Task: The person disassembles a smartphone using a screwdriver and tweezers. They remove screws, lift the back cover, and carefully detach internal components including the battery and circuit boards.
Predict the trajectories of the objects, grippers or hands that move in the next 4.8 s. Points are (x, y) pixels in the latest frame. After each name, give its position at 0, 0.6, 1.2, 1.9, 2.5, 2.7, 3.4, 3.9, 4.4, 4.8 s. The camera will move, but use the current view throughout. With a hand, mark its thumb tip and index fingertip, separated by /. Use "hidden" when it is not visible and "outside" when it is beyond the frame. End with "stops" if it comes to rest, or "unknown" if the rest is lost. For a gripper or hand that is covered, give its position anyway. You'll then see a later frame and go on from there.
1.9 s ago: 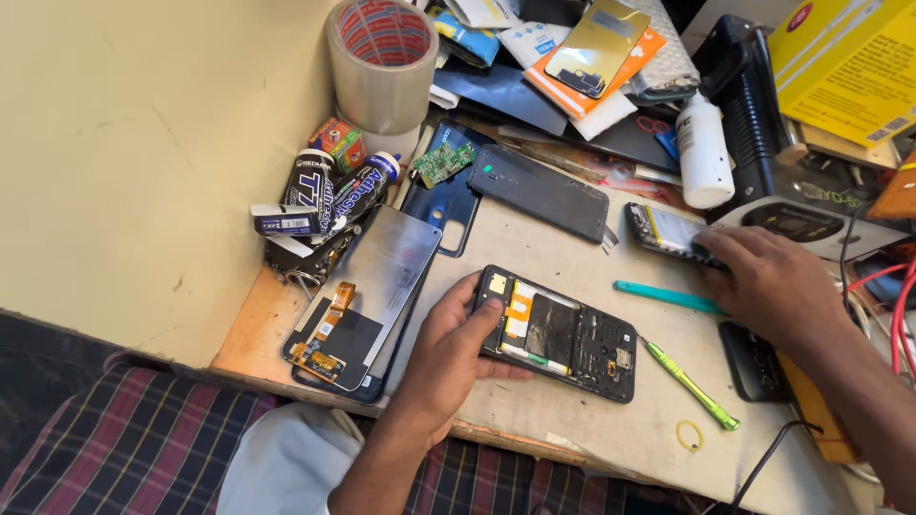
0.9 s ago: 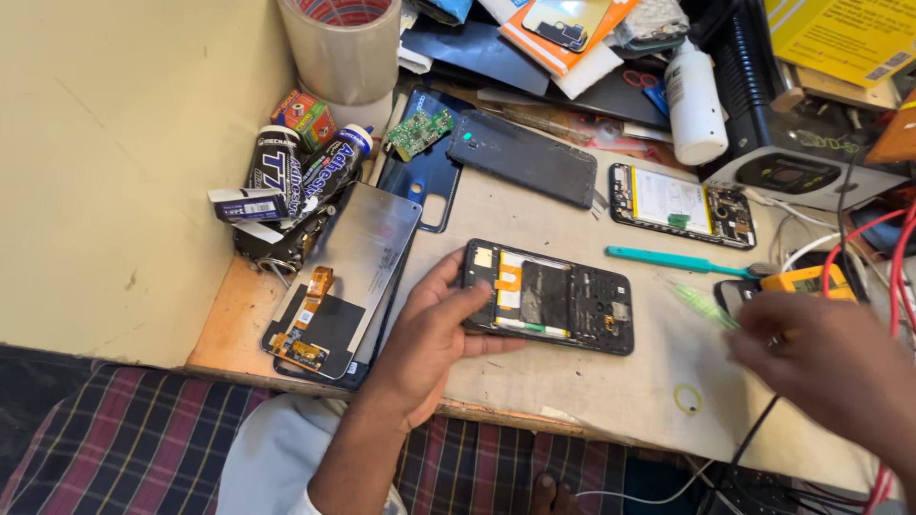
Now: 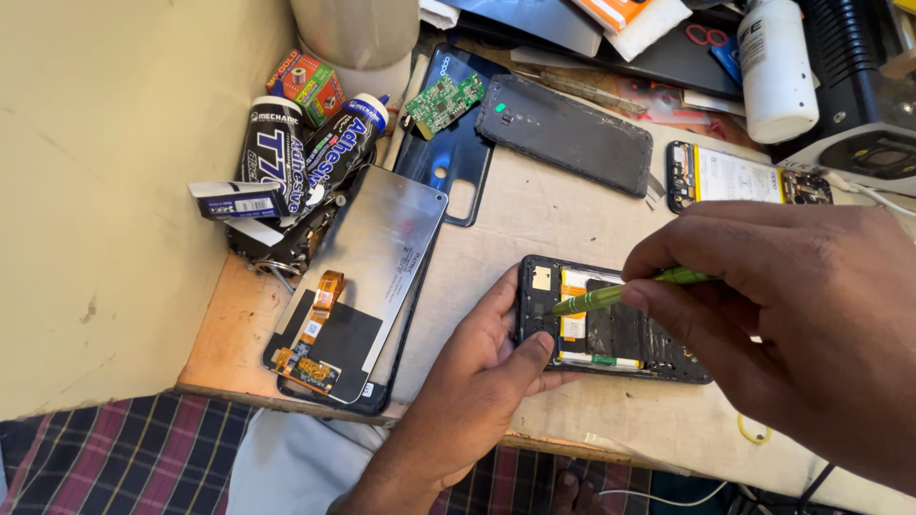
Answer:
open black smartphone with orange flex cable: (613, 320) (598, 330) (607, 322) (599, 319) (608, 320) (610, 319) (582, 313) (582, 313) (582, 313) (596, 312)
green screwdriver: (630, 292) (565, 301) (588, 300) (579, 294) (707, 248) (685, 258) (897, 152) (791, 150) (704, 148) (584, 253)
small black speaker module: (537, 305) (539, 306) (543, 302) (538, 300) (530, 305) (528, 305) (519, 307) (512, 308) (512, 308) (520, 308)
left hand: (550, 336)/(553, 267) (553, 333)/(567, 270) (559, 330)/(567, 265) (553, 329)/(560, 266) (553, 310)/(513, 251) (573, 304)/(548, 255) (544, 213)/(540, 216) (552, 217)/(564, 198) (528, 304)/(522, 204) (530, 373)/(490, 202)
right hand: (629, 308)/(635, 288) (584, 298)/(688, 331) (583, 330)/(549, 271) (592, 297)/(574, 258) (708, 264)/(709, 215) (693, 272)/(691, 235) (868, 94)/(890, 23) (631, 209)/(632, 199) (669, 168)/(652, 147) (585, 239)/(582, 219)

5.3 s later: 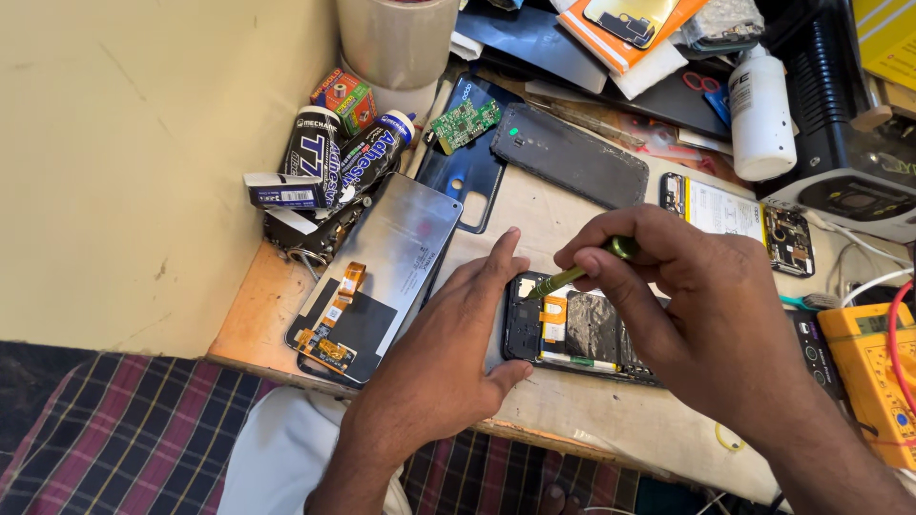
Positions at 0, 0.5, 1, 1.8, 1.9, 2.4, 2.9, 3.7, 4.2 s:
open black smartphone with orange flex cable: (593, 329) (570, 337) (575, 336) (603, 333) (603, 333) (603, 333) (587, 330) stops
green screwdriver: (575, 272) (549, 267) (539, 287) (709, 239) (756, 225) (725, 243) (593, 279) stops
small black speaker module: (522, 318) (519, 320) (519, 319) (504, 325) (503, 326) (494, 329) (506, 312) (511, 317) (512, 317)
left hand: (528, 377)/(507, 222) (524, 375)/(502, 232) (525, 376)/(510, 237) (553, 279)/(546, 275) (568, 245)/(551, 252) (545, 243)/(545, 234) (515, 376)/(507, 232) (518, 378)/(511, 239) (518, 378)/(510, 241)
right hand: (589, 264)/(587, 248) (528, 267)/(576, 262) (555, 278)/(542, 254) (708, 241)/(716, 215) (755, 225)/(765, 198) (722, 239)/(728, 212) (581, 278)/(583, 243) stops

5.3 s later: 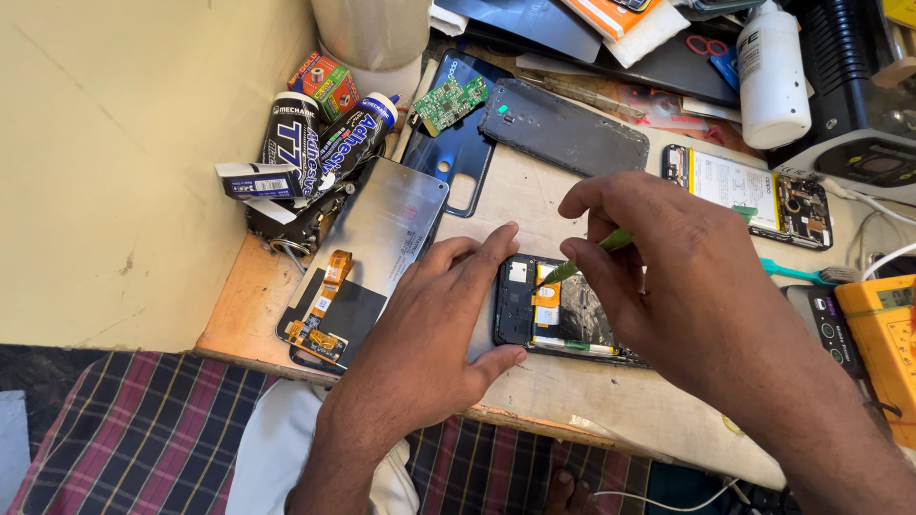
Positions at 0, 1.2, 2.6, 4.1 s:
green screwdriver: (581, 260) (590, 254) (707, 222) (572, 234)
small black speaker module: (515, 300) (512, 300) (496, 305) (512, 299)
left hand: (521, 362)/(506, 222) (520, 361)/(510, 233) (573, 221)/(590, 204) (522, 348)/(476, 197)
right hand: (577, 256)/(580, 218) (579, 270)/(565, 220) (707, 222)/(716, 205) (564, 230)/(565, 200)

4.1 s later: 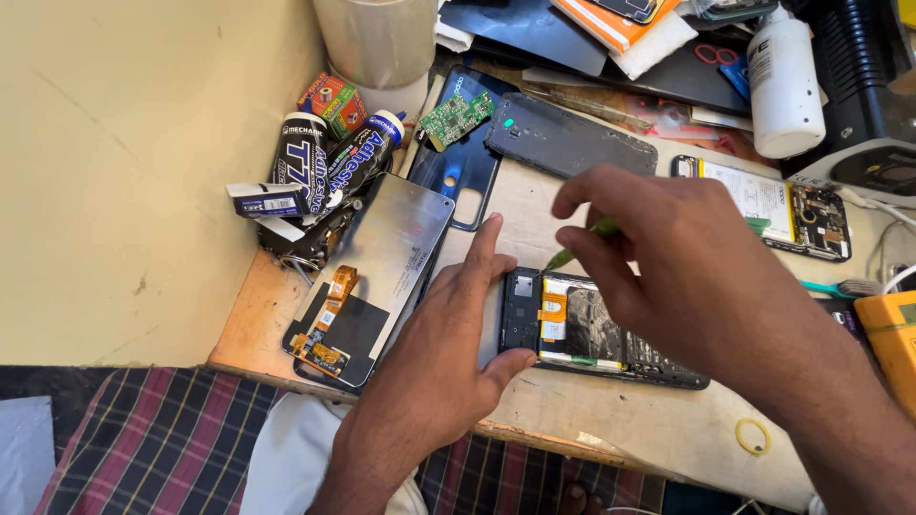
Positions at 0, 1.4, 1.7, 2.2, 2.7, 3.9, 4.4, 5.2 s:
green screwdriver: (580, 246) (552, 265) (551, 268) (586, 244) (657, 239) (727, 212) (737, 218) (774, 317)
small black speaker module: (521, 310) (515, 317) (516, 322) (523, 322) hidden (494, 330) (494, 330) hidden
left hand: (530, 361)/(484, 210) (524, 364)/(497, 239) (524, 365)/(518, 288) (526, 362)/(520, 286) (541, 291)/(533, 261) (545, 248)/(597, 209) (552, 238)/(596, 205) (561, 382)/(582, 240)
right hand: (571, 242)/(572, 213) (587, 259)/(609, 254) (582, 264)/(644, 274) (568, 250)/(567, 223) (647, 241)/(648, 222) (749, 242)/(743, 217) (758, 255)/(754, 217) (789, 339)/(784, 310)

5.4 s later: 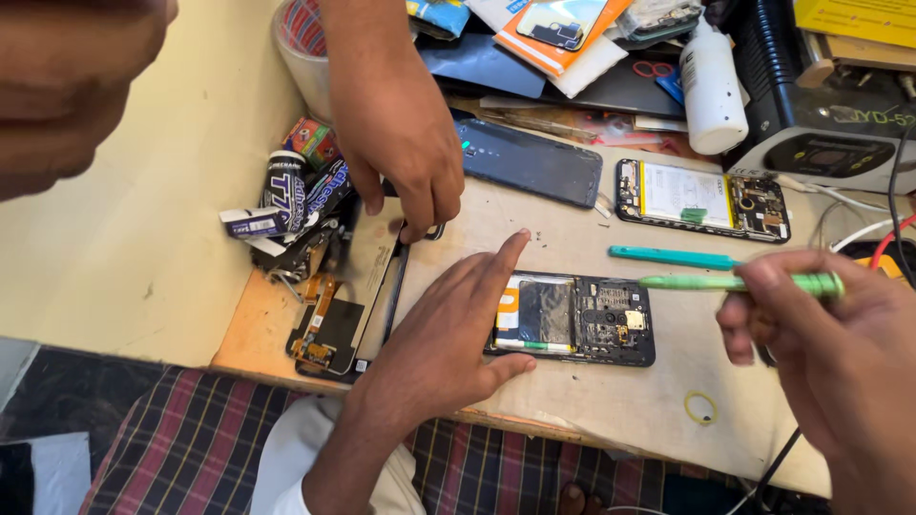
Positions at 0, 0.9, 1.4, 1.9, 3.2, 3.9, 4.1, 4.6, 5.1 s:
green screwdriver: (730, 283) (631, 305) (614, 318) (676, 291) (642, 267) (614, 276) stops
small black speaker module: hidden (480, 331) (479, 328) (447, 250) (427, 318) stops
left hand: (531, 370)/(516, 227) (491, 385)/(474, 243) (492, 371)/(456, 262) (439, 229)/(442, 227) (585, 370)/(565, 303) (608, 385)/(560, 269) (609, 382)/(560, 272) (609, 385)/(558, 282) outside
right hand: (750, 261)/(732, 261) (643, 283)/(637, 298) (652, 293)/(626, 309) (730, 271)/(703, 293) (638, 260)/(640, 244) (600, 289)/(661, 288) (592, 292)/(624, 275) (604, 293)/(645, 267) (596, 288)/(611, 267)

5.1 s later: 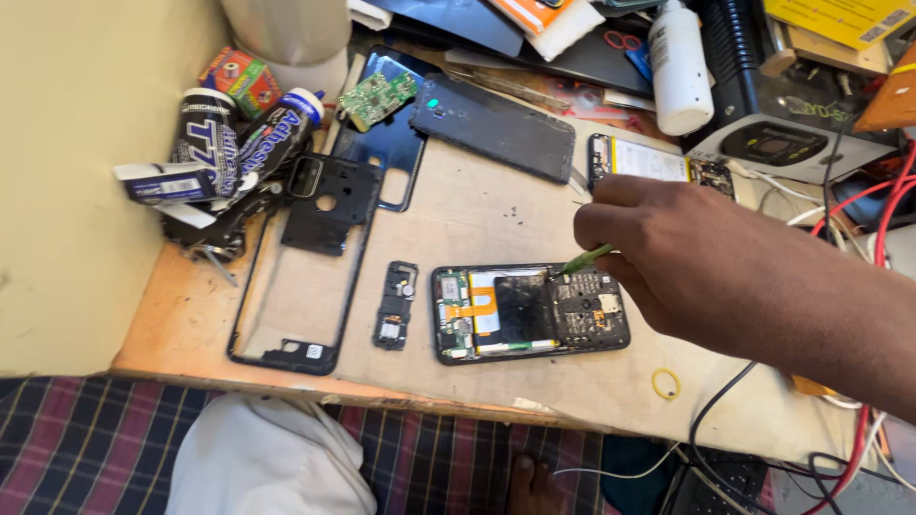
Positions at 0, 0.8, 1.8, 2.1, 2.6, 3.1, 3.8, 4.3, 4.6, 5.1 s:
green screwdriver: (587, 259) (576, 262) (579, 272) (580, 275) hidden hidden (593, 270) (601, 245) (749, 188) (748, 196)
left hand: outside (572, 496)/(569, 488) (579, 367)/(532, 281) (579, 367)/(532, 282) (580, 367)/(526, 271) (577, 375)/(524, 272) (488, 375)/(492, 293) (510, 341)/(498, 264) (574, 355)/(531, 262) (650, 428)/(633, 369)
right hand: (571, 267)/(582, 245) (602, 260)/(653, 265) (586, 261)/(646, 240) (592, 281)/(552, 276) (601, 281)/(586, 271) (592, 287)/(604, 284) (588, 278)/(578, 270) (579, 228)/(578, 189) (677, 185)/(689, 159) (764, 137)/(751, 172)

